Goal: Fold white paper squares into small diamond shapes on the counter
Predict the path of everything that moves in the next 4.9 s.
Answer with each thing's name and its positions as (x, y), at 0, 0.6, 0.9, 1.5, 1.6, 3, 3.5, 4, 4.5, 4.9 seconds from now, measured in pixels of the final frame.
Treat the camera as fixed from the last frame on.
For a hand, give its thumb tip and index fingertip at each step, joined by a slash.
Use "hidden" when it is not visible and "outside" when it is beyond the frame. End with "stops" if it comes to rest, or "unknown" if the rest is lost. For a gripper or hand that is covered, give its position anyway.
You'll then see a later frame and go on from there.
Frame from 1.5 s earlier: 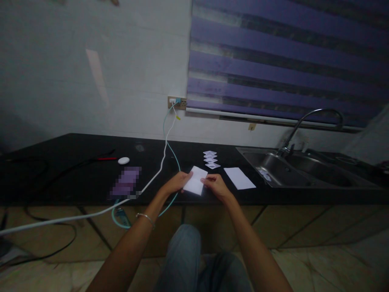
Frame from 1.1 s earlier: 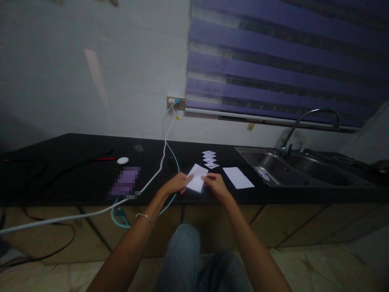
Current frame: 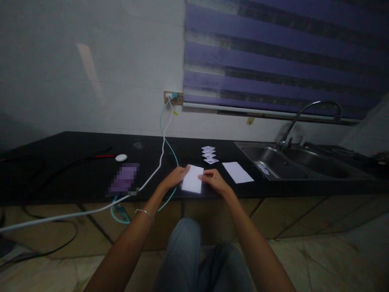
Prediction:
left hand: (192, 167)/(191, 180) (191, 169)/(192, 176) (191, 166)/(191, 175) (190, 175)/(194, 173) (189, 174)/(194, 173) (195, 176)/(193, 178) (195, 175)/(193, 180) (192, 172)/(194, 172) (192, 172)/(194, 172) (191, 165)/(191, 177)
right hand: (199, 177)/(203, 182) (200, 176)/(202, 180) (199, 178)/(202, 182) (201, 174)/(200, 176) (201, 174)/(200, 171) (200, 176)/(200, 174) stops

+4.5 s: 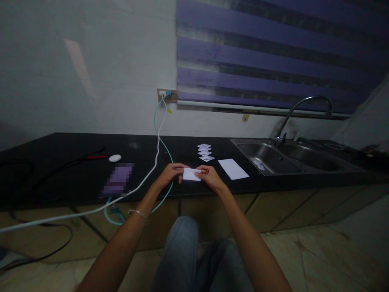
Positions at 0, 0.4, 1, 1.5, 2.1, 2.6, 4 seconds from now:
left hand: (187, 170)/(189, 170) (186, 163)/(186, 175) (188, 169)/(186, 175) (188, 169)/(186, 176) (188, 169)/(186, 175) (188, 169)/(185, 174) (190, 171)/(189, 179)

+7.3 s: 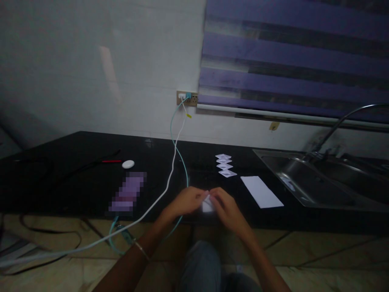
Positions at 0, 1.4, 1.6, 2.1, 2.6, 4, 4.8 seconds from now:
right hand: (213, 198)/(208, 200) (214, 196)/(212, 200) (213, 196)/(212, 200) (215, 194)/(214, 196) (215, 195)/(214, 196) (220, 193)/(217, 193) (219, 194)/(215, 195)

